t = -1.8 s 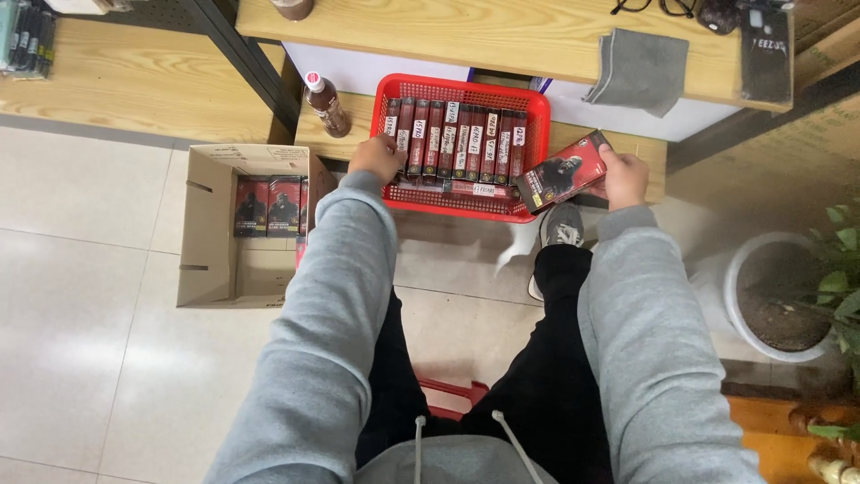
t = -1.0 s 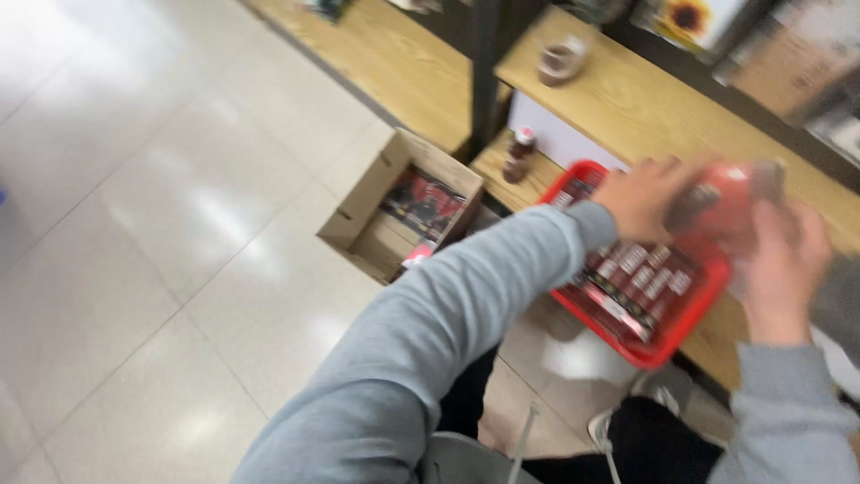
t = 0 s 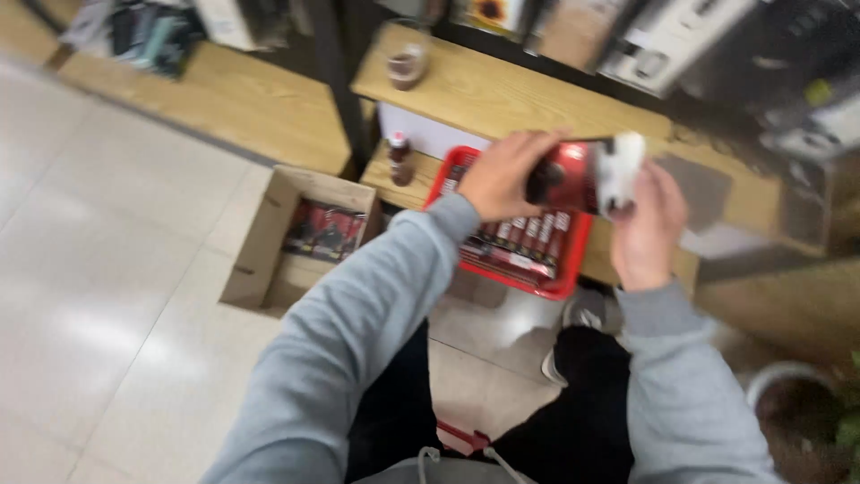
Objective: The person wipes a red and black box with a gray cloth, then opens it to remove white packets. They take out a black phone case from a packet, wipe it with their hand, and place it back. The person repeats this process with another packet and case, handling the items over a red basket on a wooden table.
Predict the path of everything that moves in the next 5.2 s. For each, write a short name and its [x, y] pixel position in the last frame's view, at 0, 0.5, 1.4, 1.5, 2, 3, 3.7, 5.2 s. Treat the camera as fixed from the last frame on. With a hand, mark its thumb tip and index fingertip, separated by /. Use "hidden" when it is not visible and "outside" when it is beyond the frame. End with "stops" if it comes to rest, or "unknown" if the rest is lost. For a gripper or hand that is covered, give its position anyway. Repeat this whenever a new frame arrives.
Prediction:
red and black box: [571, 175] [457, 123] [474, 126] [471, 132] [481, 148] [484, 139] [513, 173] [408, 87]
stack of white packets: hidden [483, 128] hidden hidden hidden hidden hidden [558, 119]
left hand: [541, 210]/[566, 132] [465, 149]/[452, 70] [455, 150]/[467, 72] [456, 156]/[470, 79] [457, 179]/[485, 100] [459, 175]/[487, 126] [529, 219]/[537, 144] [370, 84]/[345, 47]
right hand: [642, 174]/[643, 163] [505, 163]/[493, 145] [536, 124]/[526, 93] [530, 125]/[538, 88] [557, 100]/[574, 122] [540, 109]/[525, 118] [499, 122]/[478, 131] [582, 98]/[561, 120]

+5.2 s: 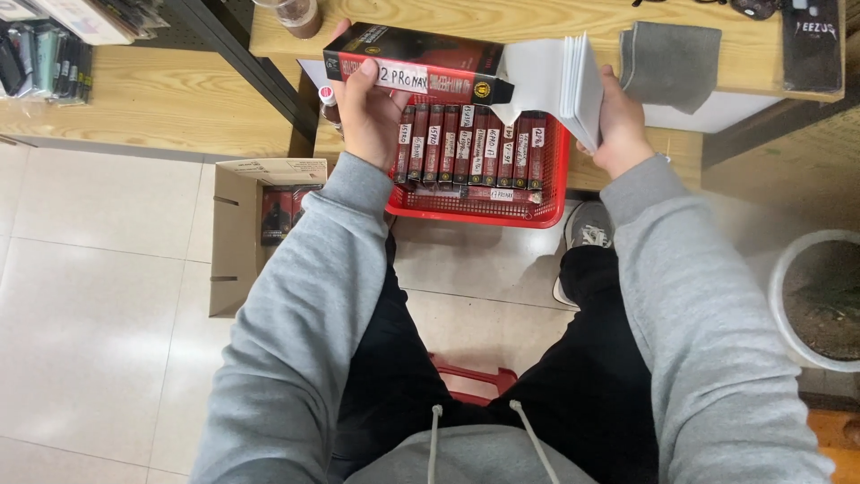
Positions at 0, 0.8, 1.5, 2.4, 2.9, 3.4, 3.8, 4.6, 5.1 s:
red and black box: [414, 65] [410, 76] [422, 21] [416, 14] stops
stack of white packets: [580, 91] [591, 73] [571, 79] [522, 184] [478, 105] [489, 145] [501, 178] [461, 171] [501, 116]
left hand: [374, 64]/[347, 26] [384, 66]/[350, 46] [436, 72]/[374, 36] [516, 127]/[561, 175] [506, 151]/[518, 78] [508, 207]/[518, 84] [523, 219]/[532, 82] [452, 144]/[478, 79] [499, 110]/[517, 86]
right hand: [606, 67]/[583, 93] [624, 60]/[594, 86] [615, 60]/[597, 87] [564, 66]/[586, 105] [565, 136]/[514, 150] [539, 141]/[481, 156] [534, 143]/[481, 154] [516, 170]/[465, 202] [508, 159]/[509, 160]

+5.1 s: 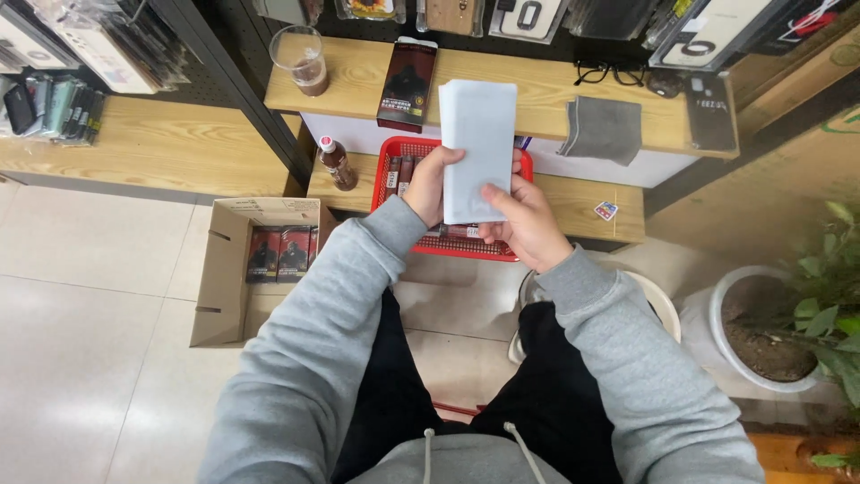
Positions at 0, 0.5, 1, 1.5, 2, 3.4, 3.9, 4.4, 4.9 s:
stack of white packets: [477, 151] [479, 127] [474, 107] [471, 103] [482, 93] [485, 85] stops
single white packet sleeve: hidden hidden [498, 107] [502, 107] [518, 113] [475, 155] [466, 168] [501, 214] [515, 236]
black phone screen protector: hidden hidden hidden hidden hidden [479, 97] [470, 99] [532, 157] [566, 149]
left hand: [475, 145]/[488, 134] [484, 115]/[503, 118] [498, 104]/[490, 103] [482, 91]/[484, 99] [483, 109]/[460, 89] [443, 113]/[512, 125] [442, 130]/[500, 144] [500, 180]/[535, 193] [511, 205]/[556, 229]
right hand: [482, 186]/[483, 189] [484, 156]/[484, 170] [495, 131]/[494, 144] [502, 116]/[499, 129] [519, 121]/[516, 130] [458, 191]/[457, 196] [519, 160]/[507, 167] [552, 142]/[553, 154] [620, 103]/[575, 88]

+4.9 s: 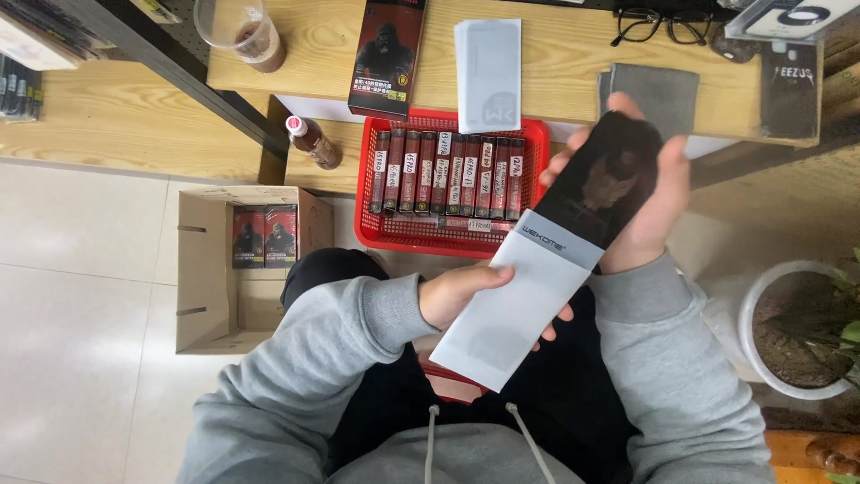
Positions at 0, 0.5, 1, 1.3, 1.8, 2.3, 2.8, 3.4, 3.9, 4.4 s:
single white packet sleeve: [516, 301] [492, 306] [477, 260] [463, 243] [428, 213] [448, 226] [458, 233] [453, 231] [446, 220] [449, 225]
black phone screen protector: [591, 195] [550, 211] [485, 260] [471, 244] [434, 209] [448, 231] [462, 238] [460, 240] [451, 221] [449, 229]
left hand: [511, 270]/[570, 284] [489, 238]/[566, 267] [456, 198]/[524, 223] [427, 184]/[481, 184] [377, 156]/[456, 158] [410, 171]/[481, 175] [435, 186]/[483, 184] [423, 170]/[474, 163] [413, 164]/[476, 164] [425, 159]/[487, 166]
right hand: [678, 142]/[611, 102] [645, 139]/[564, 119] [543, 191]/[509, 146] [506, 235]/[491, 166] [434, 330]/[403, 268] [463, 286]/[432, 223] [489, 268]/[475, 184] [476, 265]/[451, 196] [450, 296]/[433, 226] [442, 295]/[413, 236]

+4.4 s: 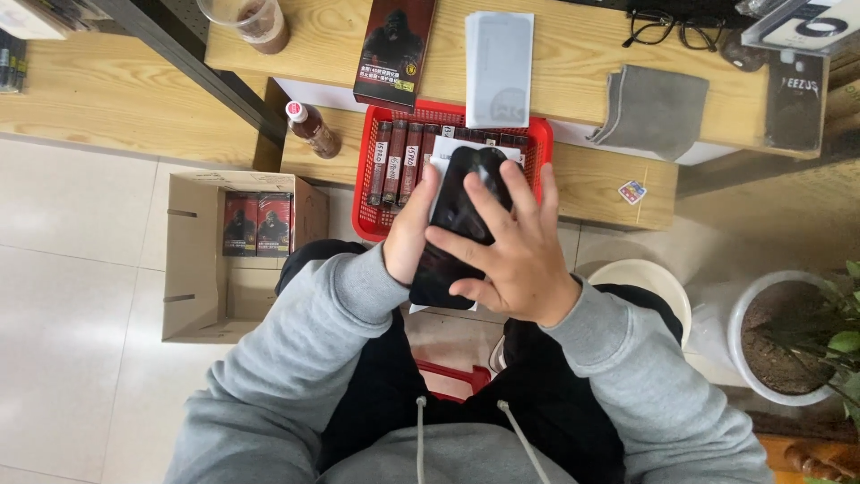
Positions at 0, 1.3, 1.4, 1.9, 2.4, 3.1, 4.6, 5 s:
single white packet sleeve: [460, 223] [467, 223] [464, 218] [408, 177] [403, 178] [398, 186] [461, 243] [479, 201]
black phone screen protector: [460, 227] [476, 224] [471, 220] [411, 172] [413, 170] [399, 174] [483, 223] [495, 217]
left hand: [439, 154]/[501, 164] [436, 172]/[487, 164] [428, 169]/[482, 164] [351, 125]/[449, 120] [355, 127]/[432, 120] [328, 125]/[426, 127] [514, 257]/[507, 161] [522, 251]/[491, 138]
right hand: [451, 295]/[423, 233] [506, 219]/[524, 138] [502, 227]/[518, 143] [478, 283]/[461, 210] [464, 317]/[432, 257] [494, 289]/[463, 235] [513, 261]/[489, 196] [497, 226]/[508, 154]

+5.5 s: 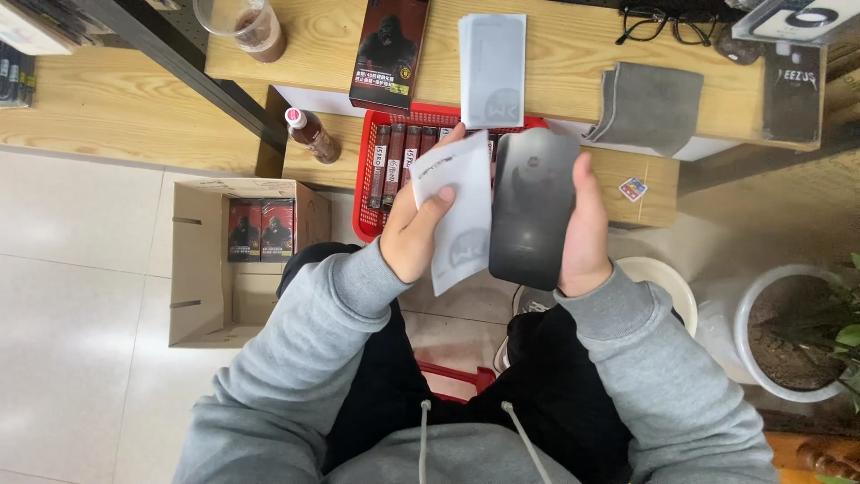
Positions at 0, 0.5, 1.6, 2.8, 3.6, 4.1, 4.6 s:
single white packet sleeve: [457, 211] [458, 216] [450, 226] [456, 209] [461, 236] [449, 252] [461, 238]
black phone screen protector: [533, 208] [553, 211] [542, 212] [558, 172] [509, 175] [470, 194] hidden
left hand: [453, 191]/[473, 136] [463, 183]/[467, 194] [460, 180]/[459, 182] [480, 203]/[474, 194] [476, 210]/[472, 216] [479, 205]/[479, 206] [473, 184]/[471, 184]
right hand: [574, 161]/[505, 143] [630, 175]/[515, 162] [593, 168]/[512, 153] [648, 149]/[621, 122] [518, 186]/[551, 130] [481, 219]/[476, 185] [493, 213]/[493, 178]

